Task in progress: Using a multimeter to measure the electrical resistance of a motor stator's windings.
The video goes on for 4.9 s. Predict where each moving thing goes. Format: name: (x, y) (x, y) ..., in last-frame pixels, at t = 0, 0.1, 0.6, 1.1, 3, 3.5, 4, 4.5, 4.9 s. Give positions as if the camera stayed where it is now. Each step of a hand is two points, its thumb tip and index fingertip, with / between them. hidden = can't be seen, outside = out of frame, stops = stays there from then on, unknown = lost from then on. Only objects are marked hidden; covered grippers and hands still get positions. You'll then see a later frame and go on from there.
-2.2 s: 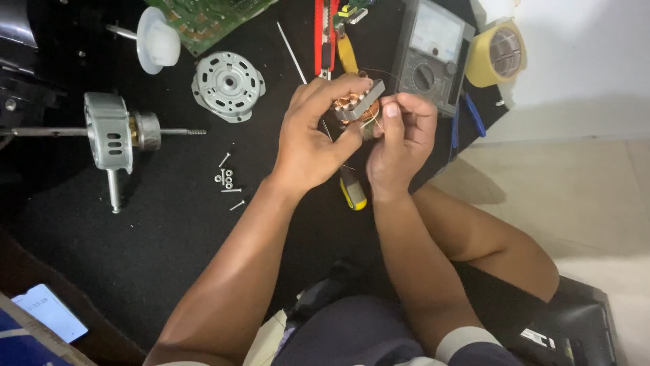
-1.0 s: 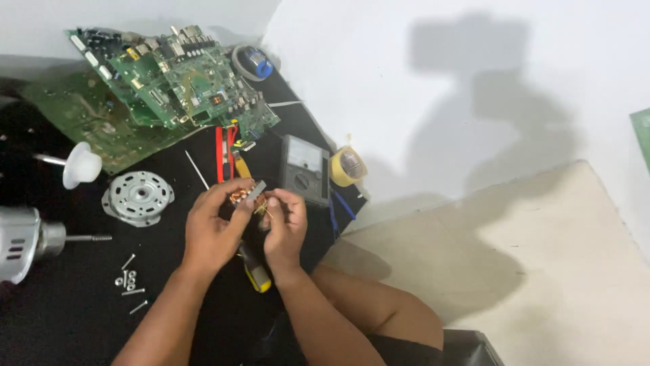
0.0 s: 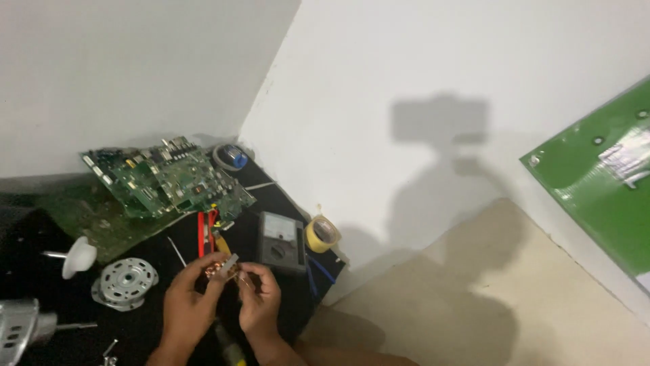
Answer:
copper-wound motor stator: (224, 268) (223, 269) (237, 266) (198, 241) (225, 232) (228, 231) (210, 220) (198, 224) (199, 224)
left hand: (223, 276)/(222, 259) (219, 279)/(220, 262) (228, 267)/(229, 251) (188, 240)/(195, 224) (236, 238)/(236, 221) (226, 239)/(217, 217) (205, 239)/(196, 214) (205, 232)/(178, 209) (211, 230)/(180, 208)
right hand: (242, 278)/(240, 270) (238, 281)/(237, 270) (253, 266)/(253, 261) (220, 255)/(221, 247) (242, 246)/(244, 236) (242, 259)/(255, 231) (242, 272)/(242, 260) (254, 273)/(263, 252) (425, 283)/(419, 268)

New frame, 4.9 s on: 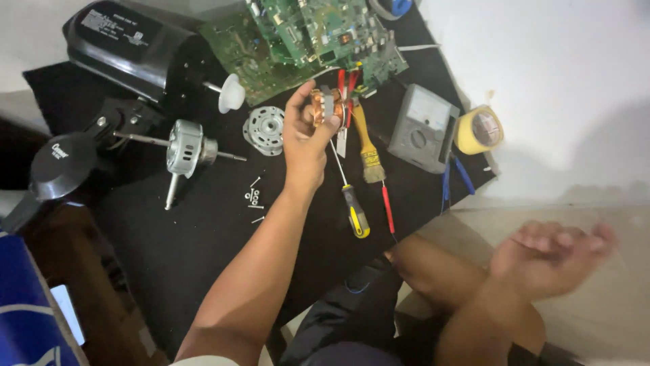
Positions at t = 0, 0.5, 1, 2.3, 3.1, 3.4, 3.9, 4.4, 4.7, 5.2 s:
copper-wound motor stator: (327, 108) (322, 103) (322, 103) (316, 97) (304, 101) (306, 102) (298, 105) (305, 113) stops
left hand: (340, 118)/(309, 83) (324, 110)/(307, 81) (330, 118)/(313, 80) (332, 109)/(323, 68) (323, 112)/(309, 75) (322, 113)/(305, 77) (311, 110)/(298, 79) (289, 119)/(288, 90) (291, 112)/(302, 85) (283, 109)/(305, 86)
right hand: (601, 251)/(603, 232) (420, 216)/(421, 202) (393, 202)/(395, 185) (359, 148)/(361, 142) (350, 156)/(367, 175) (344, 161)/(361, 178) (341, 165)/(358, 181) (343, 175)/(357, 189) (339, 173)/(354, 187) (318, 181)/(336, 180)

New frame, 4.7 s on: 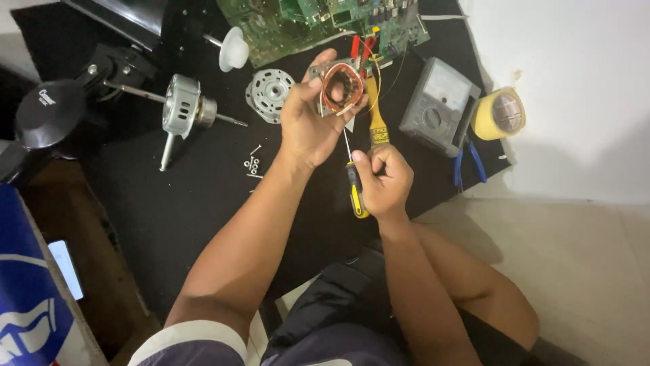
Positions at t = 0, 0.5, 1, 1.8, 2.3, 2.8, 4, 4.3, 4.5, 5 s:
copper-wound motor stator: (340, 86) (335, 85) (327, 82) (360, 96) (369, 102) (369, 117) (378, 128) (380, 129) stops
red multimeter probe: (401, 186) (401, 186) (401, 186) (392, 168) (392, 183) (405, 174) (417, 168) stops
left hand: (315, 83)/(330, 53) (306, 79)/(332, 54) (297, 71)/(318, 69) (354, 106)/(358, 65) (368, 131)/(369, 85) (374, 130)/(374, 113) (377, 144)/(380, 125) (379, 145)/(381, 128) stops
right hand: (359, 157)/(374, 173) (335, 163)/(355, 164) (394, 189)/(405, 177) (375, 166)/(391, 151) (376, 178)/(389, 162) (388, 168)/(402, 157) (395, 161)/(409, 152) (393, 158)/(411, 154) (396, 156)/(415, 152) (402, 154)/(418, 152)

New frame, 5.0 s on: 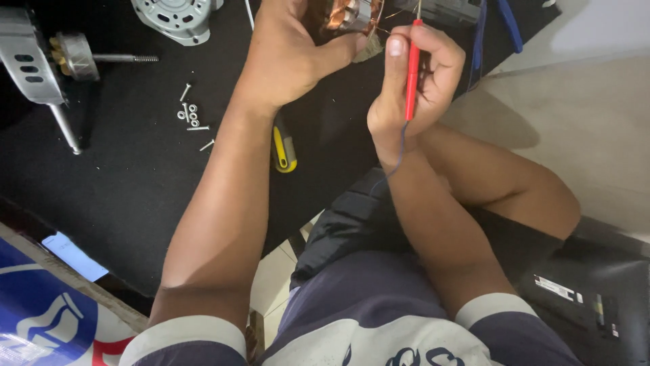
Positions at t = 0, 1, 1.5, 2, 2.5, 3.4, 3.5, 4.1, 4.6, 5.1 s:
copper-wound motor stator: (354, 14) (341, 36) (343, 37) (342, 31) (340, 34) (338, 33) (338, 34) (336, 31) (331, 16) (323, 5)
left hand: (361, 44)/(356, 13) (356, 13)/(362, 6) (359, 13)/(361, 8) (360, 21)/(359, 9) (361, 29)/(356, 7) (364, 36)/(358, 10) (364, 39)/(357, 10) (363, 36)/(353, 7) (362, 25)/outside (355, 12)/outside
right hand: (394, 45)/(417, 35) (383, 59)/(407, 40) (392, 54)/(404, 37) (389, 58)/(402, 43) (391, 56)/(410, 38) (386, 55)/(404, 40) (383, 56)/(403, 41) (387, 58)/(407, 40) (387, 61)/(409, 46) (397, 59)/(416, 38)

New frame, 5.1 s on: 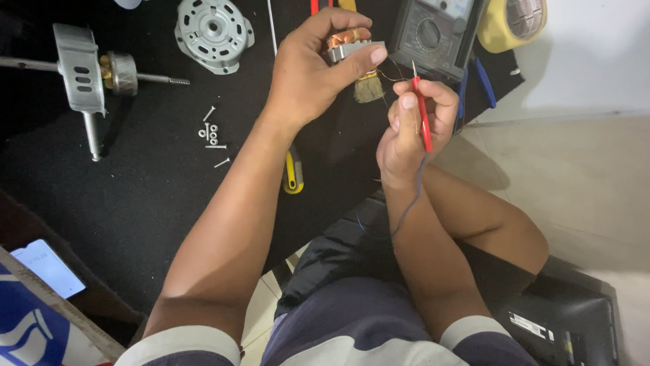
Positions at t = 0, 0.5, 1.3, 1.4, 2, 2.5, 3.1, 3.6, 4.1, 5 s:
copper-wound motor stator: (352, 51) (356, 53) (357, 49) (356, 50) (349, 45) (314, 11) outside outside outside outside
red multimeter probe: (424, 114) (419, 114) (417, 119) (419, 119) (424, 117) (435, 122) (547, 203) (579, 262) (628, 273) (411, 139)
left hand: (380, 60)/(367, 26) (383, 64)/(371, 30) (384, 59)/(372, 29) (382, 61)/(372, 33) (367, 39)/(361, 14) outside (308, 1)/outside outside (308, 7)/outside outside
right hand: (407, 100)/(424, 85) (402, 89)/(410, 73) (402, 92)/(414, 79) (404, 94)/(420, 80) (409, 91)/(425, 79) (422, 89)/(441, 79) (532, 168)/(569, 160) (552, 249)/(585, 242) (620, 265)/(646, 258) (394, 126)/(407, 84)

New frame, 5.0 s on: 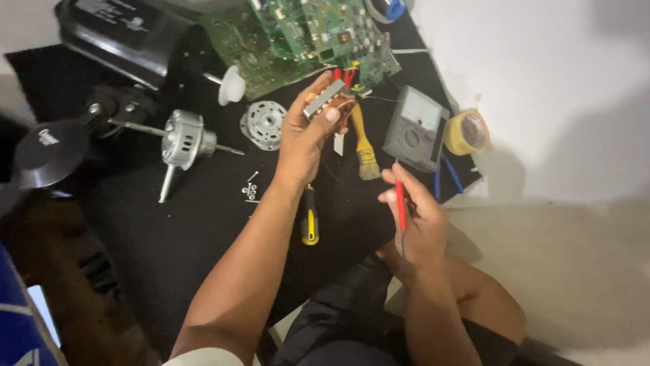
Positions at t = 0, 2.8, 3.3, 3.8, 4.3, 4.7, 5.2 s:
copper-wound motor stator: (328, 104) (329, 99) (308, 119) (328, 126) (332, 124) (333, 123) (328, 119)
red multimeter probe: (400, 203) hidden (358, 139) (357, 129) stops
left hand: (335, 114)/(325, 77) (350, 117)/(325, 77) (321, 134)/(290, 90) (335, 141)/(323, 108) (331, 136)/(327, 103) (334, 134)/(326, 105) (331, 129)/(322, 108)
right hand: (388, 194)/(396, 167) (347, 102)/(345, 96) (373, 147)/(371, 135) (351, 144)/(352, 140) (352, 146)/(353, 140) (351, 145)/(352, 139) (348, 145)/(346, 139)

